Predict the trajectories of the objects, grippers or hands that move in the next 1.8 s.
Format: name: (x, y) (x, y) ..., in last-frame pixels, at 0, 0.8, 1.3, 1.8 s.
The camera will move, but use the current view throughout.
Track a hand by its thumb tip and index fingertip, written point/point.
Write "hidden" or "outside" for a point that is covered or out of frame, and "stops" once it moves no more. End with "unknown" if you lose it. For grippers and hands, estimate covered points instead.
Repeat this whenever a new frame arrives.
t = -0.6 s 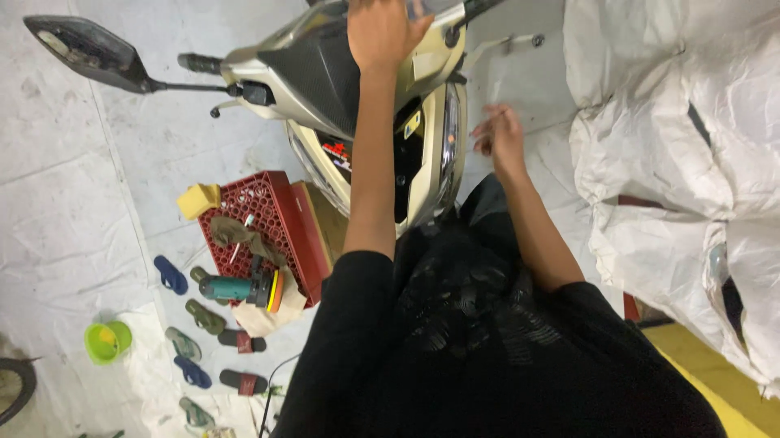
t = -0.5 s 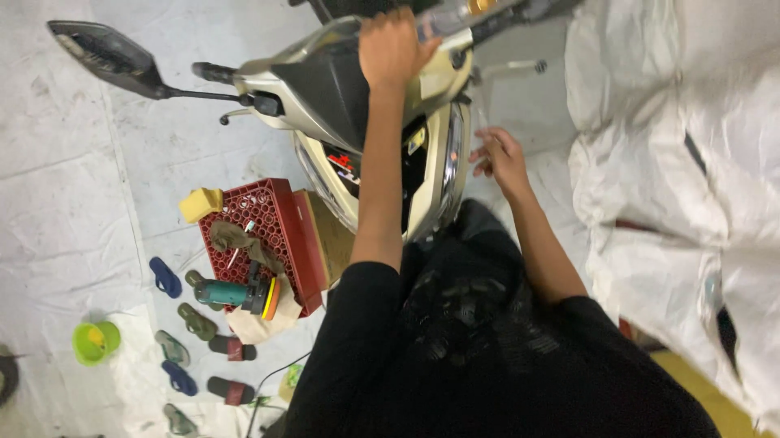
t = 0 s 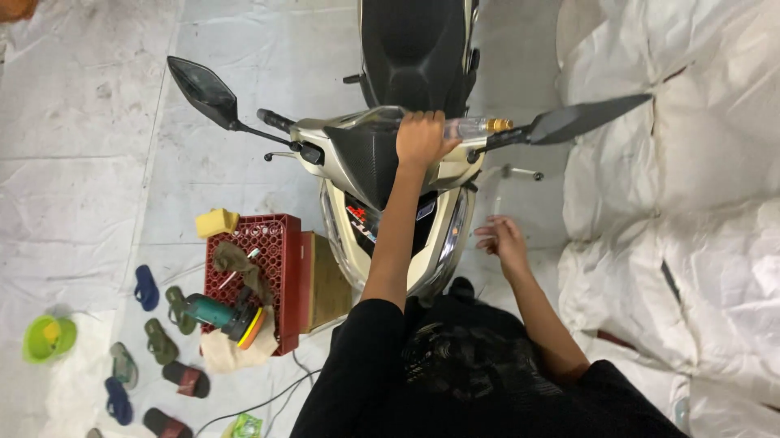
clear spray bottle with orange nozzle: (466, 128) (435, 132) (433, 144) (432, 151)
left hand: (455, 142)/(437, 123) (434, 151)/(406, 138) (431, 153)/(405, 141) (433, 157)/(408, 150)
right hand: (498, 220)/(491, 219) (481, 231)/(475, 223) (477, 226)/(468, 222) (483, 233)/(471, 229)

